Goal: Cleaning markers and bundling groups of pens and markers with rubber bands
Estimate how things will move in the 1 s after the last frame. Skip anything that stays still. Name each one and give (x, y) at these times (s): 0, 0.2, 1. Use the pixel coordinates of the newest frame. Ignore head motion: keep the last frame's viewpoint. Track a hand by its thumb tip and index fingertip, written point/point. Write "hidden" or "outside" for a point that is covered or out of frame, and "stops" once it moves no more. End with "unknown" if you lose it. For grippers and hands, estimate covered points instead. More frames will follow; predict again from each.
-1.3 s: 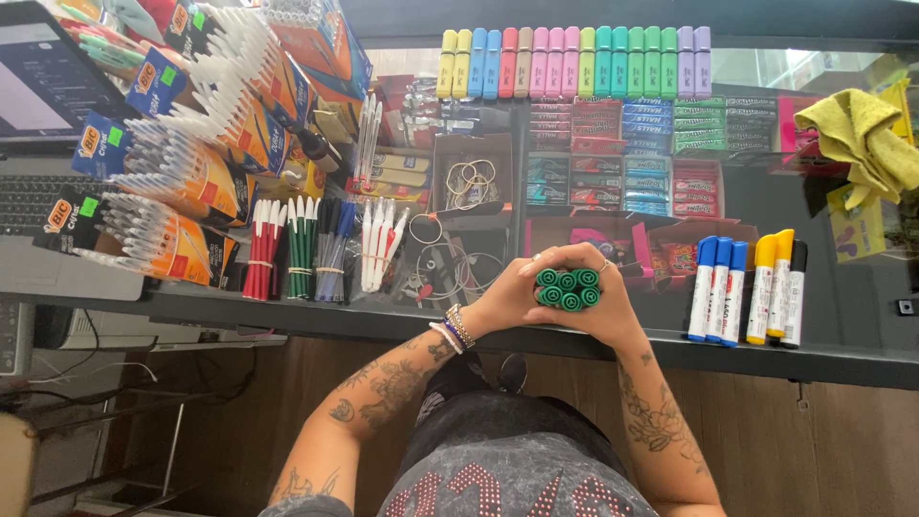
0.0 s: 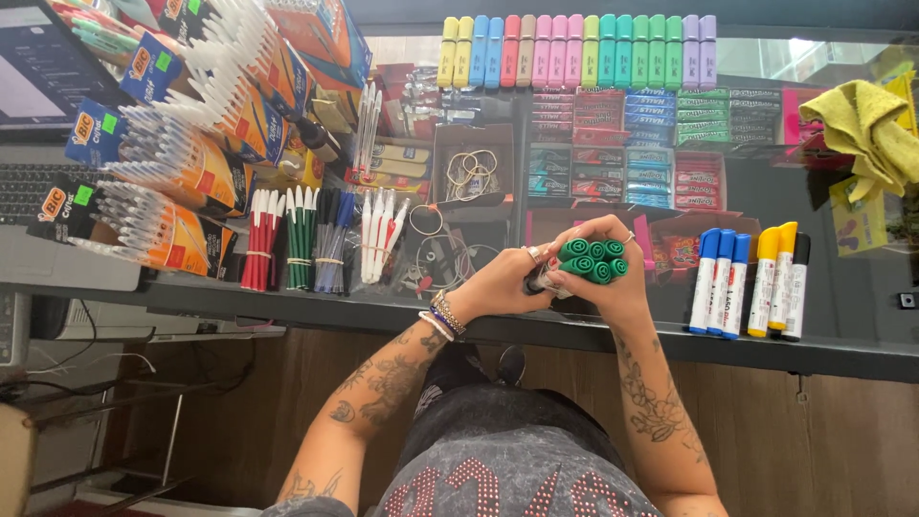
left hand: (556, 300)/(551, 276) (556, 298)/(557, 263) (575, 286)/(557, 248)
right hand: (546, 279)/(575, 241) (547, 274)/(577, 237) (526, 257)/(566, 227)

